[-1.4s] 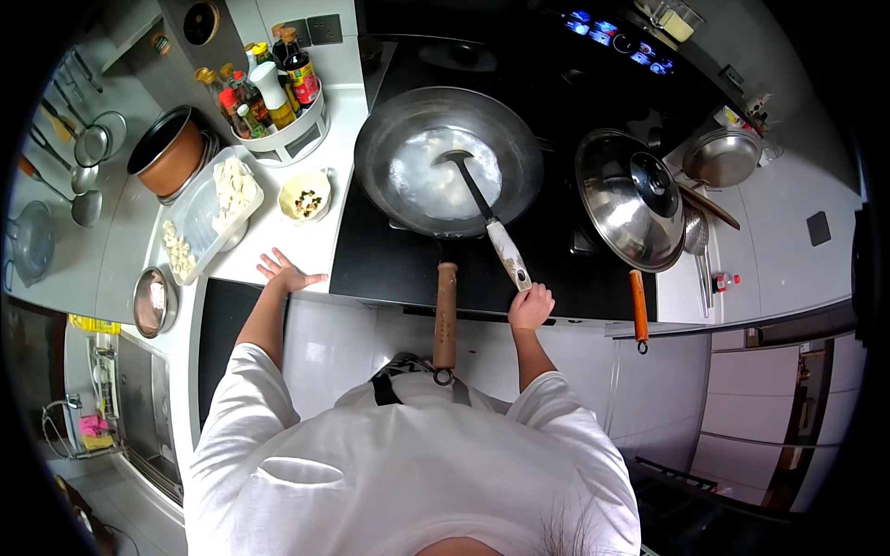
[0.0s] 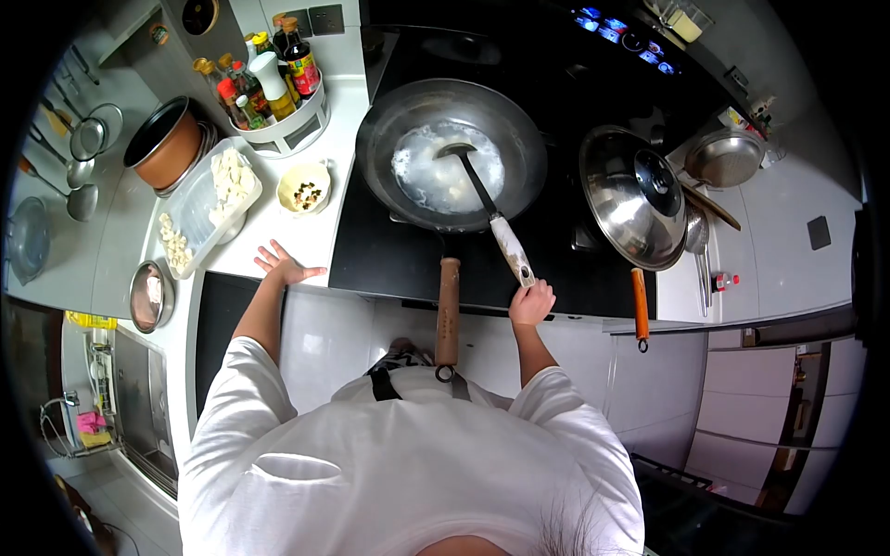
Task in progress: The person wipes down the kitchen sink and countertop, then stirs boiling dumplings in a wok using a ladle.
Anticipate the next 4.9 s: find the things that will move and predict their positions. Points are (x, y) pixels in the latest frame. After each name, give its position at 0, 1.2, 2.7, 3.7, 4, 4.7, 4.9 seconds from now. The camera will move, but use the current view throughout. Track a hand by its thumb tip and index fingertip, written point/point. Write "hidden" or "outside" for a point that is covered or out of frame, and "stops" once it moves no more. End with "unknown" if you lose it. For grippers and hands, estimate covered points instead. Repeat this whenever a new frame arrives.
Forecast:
metal ladle with white patterned handle: (492, 213) (493, 214) (515, 189) (481, 187) (498, 170) (482, 214) (481, 223)
right hand: (527, 281)/(528, 286) (527, 281)/(528, 285) (544, 247)/(551, 223) (507, 227)/(510, 210) (517, 213)/(523, 195) (521, 225)/(507, 222) (524, 238)/(509, 232)

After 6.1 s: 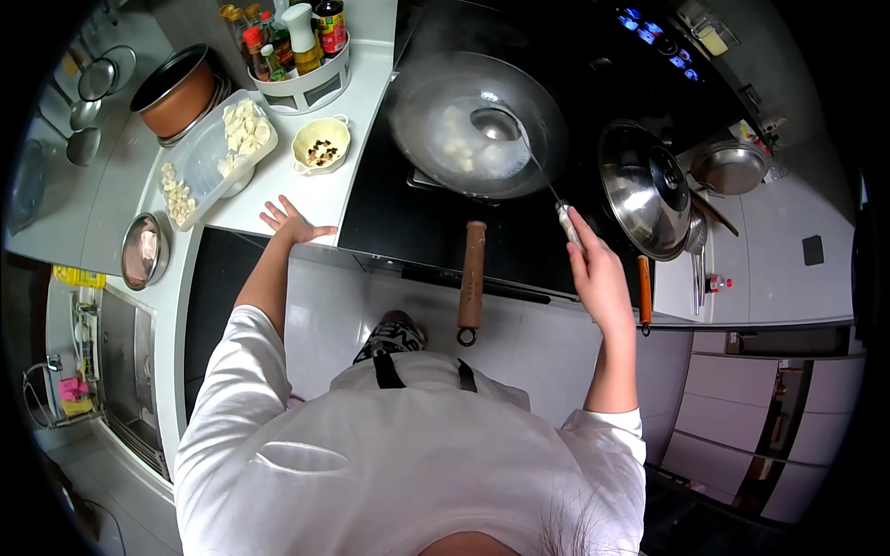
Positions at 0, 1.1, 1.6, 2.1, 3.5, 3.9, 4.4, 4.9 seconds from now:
metal ladle with white patterned handle: (547, 181) (525, 137) (524, 174) (503, 192) (507, 177) (543, 212) (532, 209) (500, 170)
right hand: (572, 244)/(573, 209) (539, 189)/(540, 161) (542, 197)/(543, 184) (544, 221)/(533, 208) (536, 228)/(534, 201) (566, 256)/(567, 226) (549, 254)/(552, 221) (513, 230)/(519, 197)

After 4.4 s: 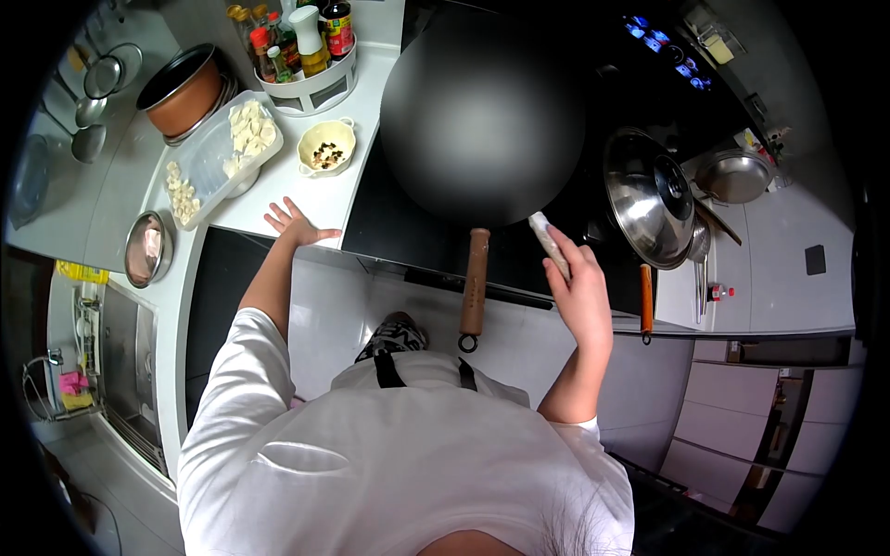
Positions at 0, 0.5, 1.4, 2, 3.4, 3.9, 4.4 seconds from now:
metal ladle with white patterned handle: (535, 218) (505, 178) (536, 197) (529, 200) (553, 214) (531, 205) (554, 182)
right hand: (551, 263)/(555, 230) (516, 238)/(523, 205) (564, 241)/(571, 219) (561, 244)/(564, 231) (615, 250)/(602, 240) (572, 250)/(572, 237) (569, 222)/(573, 212)

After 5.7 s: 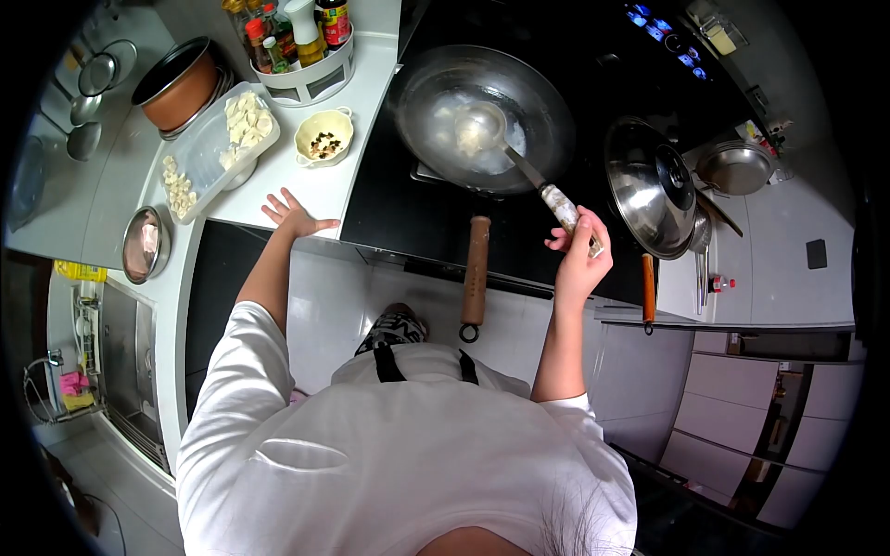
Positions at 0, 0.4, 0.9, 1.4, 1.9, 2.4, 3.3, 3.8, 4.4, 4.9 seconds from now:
metal ladle with white patterned handle: (535, 178) (539, 162) (541, 141) (536, 179) (557, 152) (515, 184) (485, 123) (522, 149) (485, 139) (517, 113)
right hand: (585, 218)/(576, 208) (562, 214)/(563, 205) (563, 174)/(561, 168) (600, 197)/(586, 195) (603, 197)/(598, 188) (532, 271)/(539, 251) (495, 176)/(491, 157) (549, 230)/(541, 202) (507, 200)/(499, 179) (529, 176)/(524, 155)

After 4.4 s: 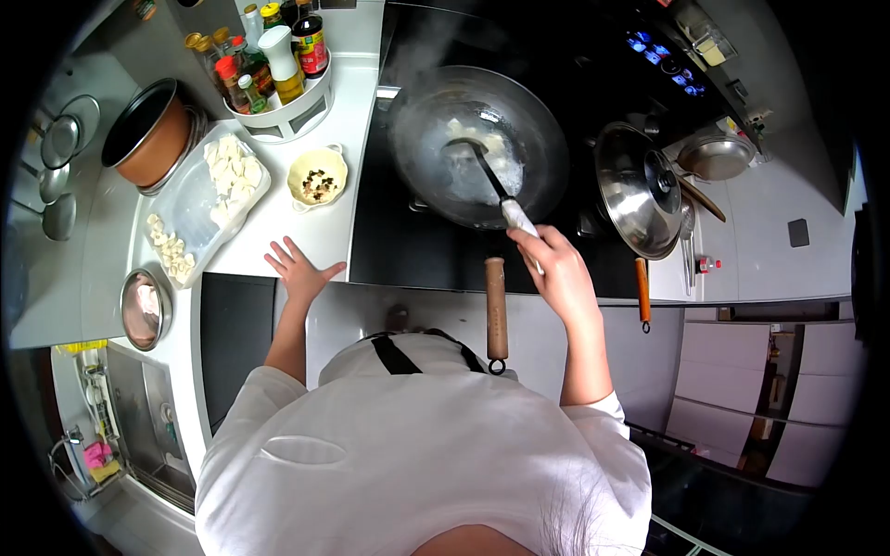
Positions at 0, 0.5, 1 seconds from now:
metal ladle with white patterned handle: (501, 192) (530, 164) (537, 241)
right hand: (525, 251)/(518, 233) (543, 226)/(540, 207) (571, 312)/(563, 293)

